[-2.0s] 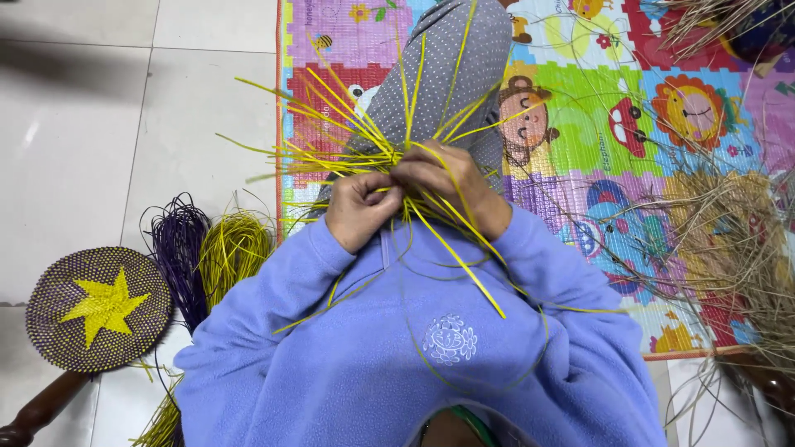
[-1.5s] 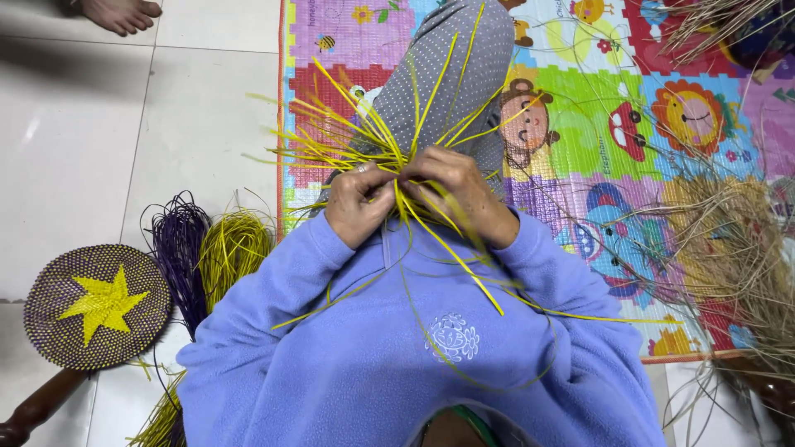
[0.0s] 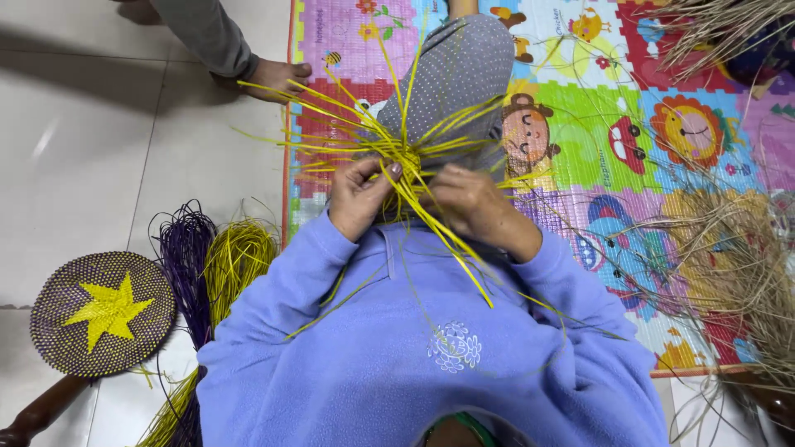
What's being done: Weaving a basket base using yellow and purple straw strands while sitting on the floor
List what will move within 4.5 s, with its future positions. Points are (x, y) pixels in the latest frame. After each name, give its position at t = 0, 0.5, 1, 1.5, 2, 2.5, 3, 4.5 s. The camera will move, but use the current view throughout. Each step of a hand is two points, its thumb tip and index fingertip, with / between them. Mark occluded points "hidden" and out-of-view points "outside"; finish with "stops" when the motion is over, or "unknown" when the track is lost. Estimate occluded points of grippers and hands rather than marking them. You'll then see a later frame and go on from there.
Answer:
yellow straw basket base: (402, 161) (419, 151) (433, 159) (437, 158) (445, 161) (446, 166) (463, 168) (476, 189)
left hand: (399, 168)/(396, 171) (416, 167)/(408, 168) (426, 178)/(423, 177) (428, 173)/(417, 168) (436, 179)/(424, 172) (442, 190)/(438, 184) (447, 187)/(445, 181) (449, 201)/(448, 195)
right hand: (433, 198)/(433, 204) (443, 239)/(450, 222) (641, 355)/(570, 334) (508, 226)/(492, 178) (502, 183)/(494, 177) (453, 183)/(448, 175) (472, 195)/(468, 187) (443, 274)/(426, 263)

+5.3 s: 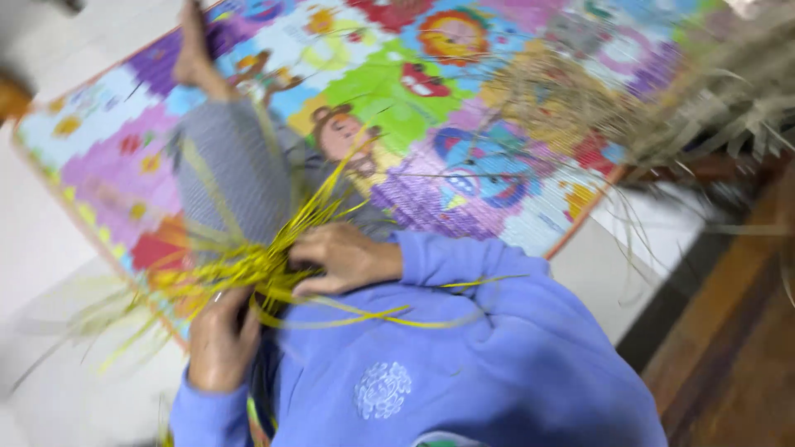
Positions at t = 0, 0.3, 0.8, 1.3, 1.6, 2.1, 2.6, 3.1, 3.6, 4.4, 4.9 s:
yellow straw basket base: (258, 267) (255, 265) (235, 276) (223, 280) (217, 285) (218, 281) (221, 281) (222, 287) (215, 285) (213, 282) (220, 276)
left hand: (254, 307)/(254, 285) (250, 299)/(249, 291) (241, 298)/(239, 296) (242, 300)/(237, 300) (241, 304)/(238, 305) (238, 300)/(236, 292) (238, 301)/(240, 294) (248, 298)/(244, 300) (231, 298)/(233, 299) (232, 299)/(234, 297) (220, 289)/(227, 288)
right hand: (299, 291)/(304, 263) (285, 296)/(287, 280) (272, 297)/(275, 290) (245, 303)/(230, 294) (227, 305)/(221, 303) (238, 312)/(235, 310) (229, 297)/(213, 294) (222, 308)/(217, 304) (227, 312)/(221, 308) (220, 294)/(200, 290) (254, 308)/(257, 307)

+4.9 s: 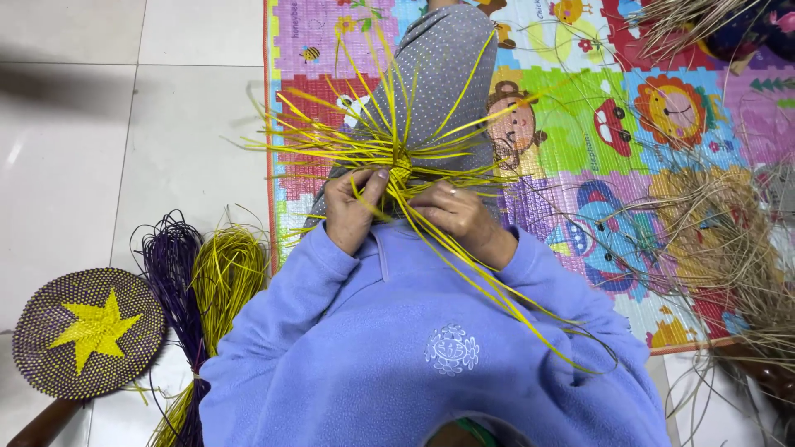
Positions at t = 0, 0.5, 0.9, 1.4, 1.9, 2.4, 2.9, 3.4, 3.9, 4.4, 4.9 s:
yellow straw basket base: (397, 166) (403, 171) (400, 165) (405, 184) (388, 179) (387, 175) (385, 171) (391, 171) (396, 172) (389, 173) (387, 173)
left hand: (382, 176)/(386, 179) (406, 187)/(395, 180) (398, 188)/(398, 178) (388, 192)/(384, 196) (363, 198)/(376, 188) (373, 205)/(374, 201) (383, 201)/(382, 201) (386, 198)/(388, 191) (387, 194)/(391, 189) (390, 196)/(388, 189) (378, 190)/(381, 185)
right hand: (412, 214)/(410, 213) (426, 193)/(411, 189) (406, 184)/(396, 170) (394, 237)/(373, 229) (406, 195)/(394, 188) (396, 198)/(384, 189) (391, 192)/(391, 186) (399, 198)/(392, 192) (400, 196)/(396, 190) (396, 195)/(391, 187) (399, 204)/(396, 199)

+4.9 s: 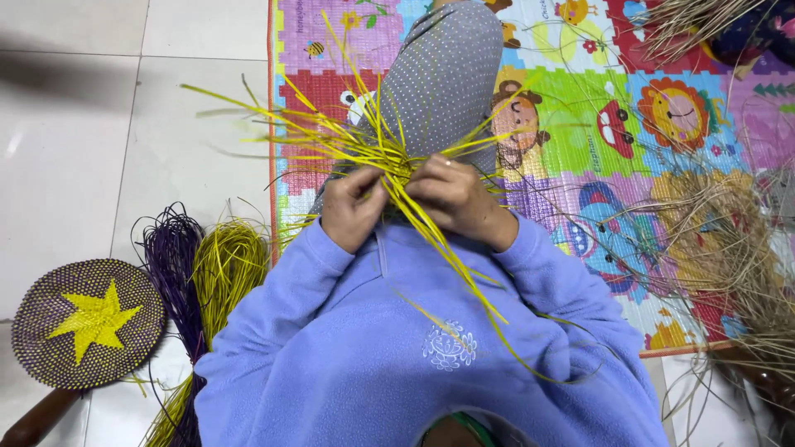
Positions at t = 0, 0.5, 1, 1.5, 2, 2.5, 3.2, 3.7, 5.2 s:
yellow straw basket base: (395, 168) (402, 169) (407, 168) (430, 167) (439, 164) (408, 148) (404, 139) (398, 139) (394, 152)
thin tan straw strand: hidden hidden (558, 202) (603, 222) (546, 243) (510, 220) (426, 156) (438, 165) (393, 159)
left hand: (385, 185)/(388, 180) (385, 177)/(382, 180) (399, 165)/(389, 182) (419, 181)/(405, 188) (436, 181)/(423, 185) (405, 145)/(396, 162) (397, 129)/(392, 146) (405, 142)/(398, 155) (395, 156)/(390, 173)
right hand: (406, 199)/(403, 194) (430, 211)/(424, 185) (576, 240)/(577, 229) (612, 236)/(610, 235) (561, 247)/(549, 242) (545, 235)/(533, 236) (567, 212)/(567, 213) (605, 229)/(609, 231) (527, 264)/(528, 262)

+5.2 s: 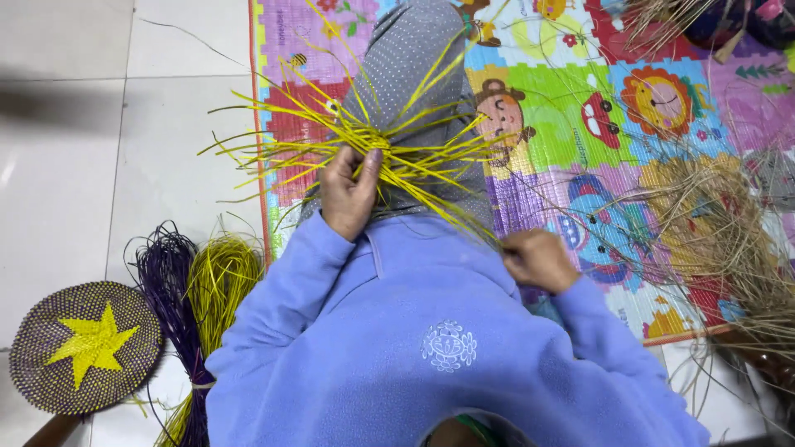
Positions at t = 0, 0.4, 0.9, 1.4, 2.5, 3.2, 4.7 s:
yellow straw basket base: (370, 147) (386, 155) (383, 160) (387, 167) (394, 167) (377, 166) (370, 183)
thin tan straw strand: (373, 155) (408, 172) (389, 176) (401, 170) (398, 172) (377, 188) (306, 221)
left hand: (371, 150)/(367, 168) (396, 180)/(379, 176) (380, 182)/(377, 168) (355, 179)/(357, 173) (341, 190)/(334, 165) (363, 185)/(358, 180) (272, 242)/(265, 247)
right hand: (512, 253)/(514, 250) (546, 170)/(533, 167) (397, 177)/(397, 159) (453, 165)/(451, 161) (451, 170)/(452, 168) (398, 172)/(393, 165) (382, 182)/(381, 176)

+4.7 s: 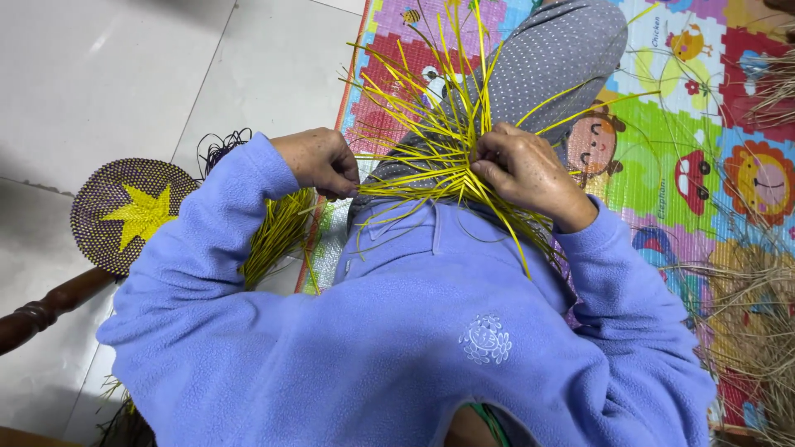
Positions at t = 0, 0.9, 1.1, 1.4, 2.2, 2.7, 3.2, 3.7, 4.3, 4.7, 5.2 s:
yellow straw basket base: (467, 168) (489, 148) (486, 148) (489, 144) (491, 147) (490, 149) (483, 156) (478, 155) (484, 156) stops
thin tan straw strand: (391, 186) (396, 164) (392, 164) (391, 164) (380, 162) (443, 154) hidden hidden hidden hidden hidden
left hand: (351, 196)/(343, 199) (340, 175)/(338, 177) (339, 175)/(336, 177) (333, 177)/(330, 179) (324, 172)/(323, 172) (419, 155)/(419, 150) (425, 175)/(417, 176) (414, 180)/(403, 181) (419, 180)/(415, 180) (469, 165)/(467, 167) (467, 160)/(468, 163)
right hand: (480, 170)/(481, 164) (493, 152)/(497, 143) (494, 153)/(497, 144) (497, 152)/(501, 142) (498, 155)/(504, 149) (496, 154)/(499, 148) (495, 156)/(497, 150) (488, 158)/(492, 151) (494, 158)/(497, 151) (493, 162)/(496, 154) (507, 159)/(511, 150)

